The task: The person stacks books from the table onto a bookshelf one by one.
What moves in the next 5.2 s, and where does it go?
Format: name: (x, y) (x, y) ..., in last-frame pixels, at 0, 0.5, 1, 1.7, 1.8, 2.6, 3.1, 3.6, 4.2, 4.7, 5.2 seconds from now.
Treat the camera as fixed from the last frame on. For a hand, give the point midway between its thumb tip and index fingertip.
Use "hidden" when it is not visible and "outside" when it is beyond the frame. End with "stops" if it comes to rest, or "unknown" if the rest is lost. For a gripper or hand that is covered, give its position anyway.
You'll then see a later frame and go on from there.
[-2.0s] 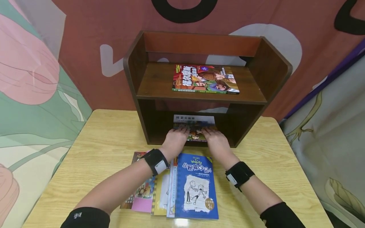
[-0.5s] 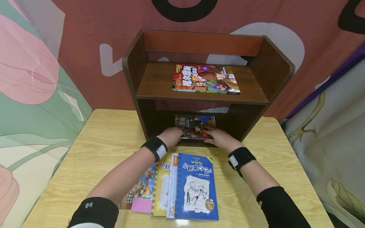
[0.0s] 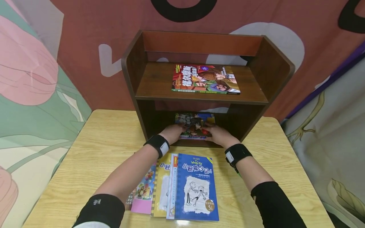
blue Wimpy Kid book: (196, 186) (196, 186) (196, 186) (196, 186) (196, 186) (196, 186) (196, 186) (196, 186) (196, 186) (201, 180) (201, 164)
left hand: (186, 134) (187, 134) (186, 131) (185, 133) (185, 134) (190, 161) (188, 171) unknown

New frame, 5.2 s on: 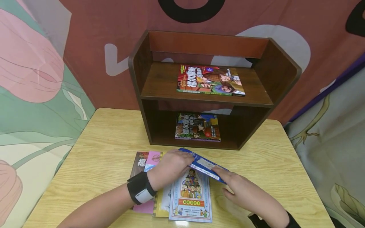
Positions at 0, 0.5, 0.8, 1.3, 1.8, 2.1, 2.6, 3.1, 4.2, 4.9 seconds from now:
blue Wimpy Kid book: (204, 165) (203, 164) (204, 162) (204, 160) (201, 141) (199, 135) (199, 136) (199, 137) (198, 126) (198, 125)
left hand: (195, 163) (197, 163) (197, 163) (194, 162) (192, 142) (191, 136) (194, 143) (195, 145) (195, 135) (195, 134)
right hand: (217, 179) (220, 170) (222, 167) (223, 163) (218, 147) (216, 140) (214, 143) (211, 146) (209, 134) (208, 133)

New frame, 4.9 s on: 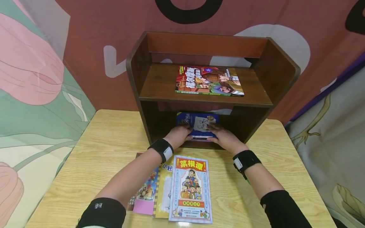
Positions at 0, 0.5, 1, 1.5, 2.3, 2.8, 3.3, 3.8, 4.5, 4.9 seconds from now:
left hand: (195, 134) (194, 134) (192, 132) (192, 132) (191, 134) (193, 149) (191, 167) (187, 175) (185, 173) (184, 171)

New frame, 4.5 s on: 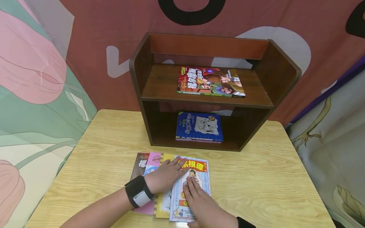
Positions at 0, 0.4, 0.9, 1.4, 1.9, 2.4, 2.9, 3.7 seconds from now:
pale blue book with red and yellow title: (191, 189) (195, 186) (201, 173) (199, 165) (200, 166) (201, 166) (201, 162) hidden
left hand: (186, 173) (185, 171) (189, 166) (190, 164) (195, 166) (190, 165) (192, 160) unknown
right hand: (185, 206) (191, 204) (211, 183) (217, 175) (218, 171) (218, 169) (219, 164) unknown

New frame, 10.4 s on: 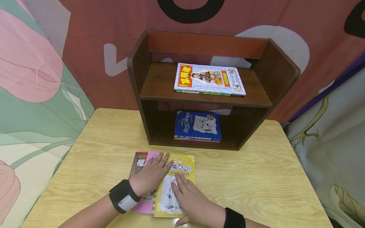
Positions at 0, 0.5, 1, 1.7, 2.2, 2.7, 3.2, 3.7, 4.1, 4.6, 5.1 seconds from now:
yellow Wimpy Kid book: (175, 185) (175, 185) (181, 182) (188, 175) (191, 172) (190, 171) (190, 169) (190, 170) (190, 168) (193, 157) (198, 141)
left hand: (169, 168) (168, 168) (169, 170) (176, 166) (180, 167) (184, 170) (190, 175) (186, 173) (186, 170) (187, 160) (190, 144)
right hand: (174, 204) (172, 206) (183, 201) (198, 191) (203, 182) (205, 180) (206, 174) (207, 176) (208, 173) (210, 163) (213, 147)

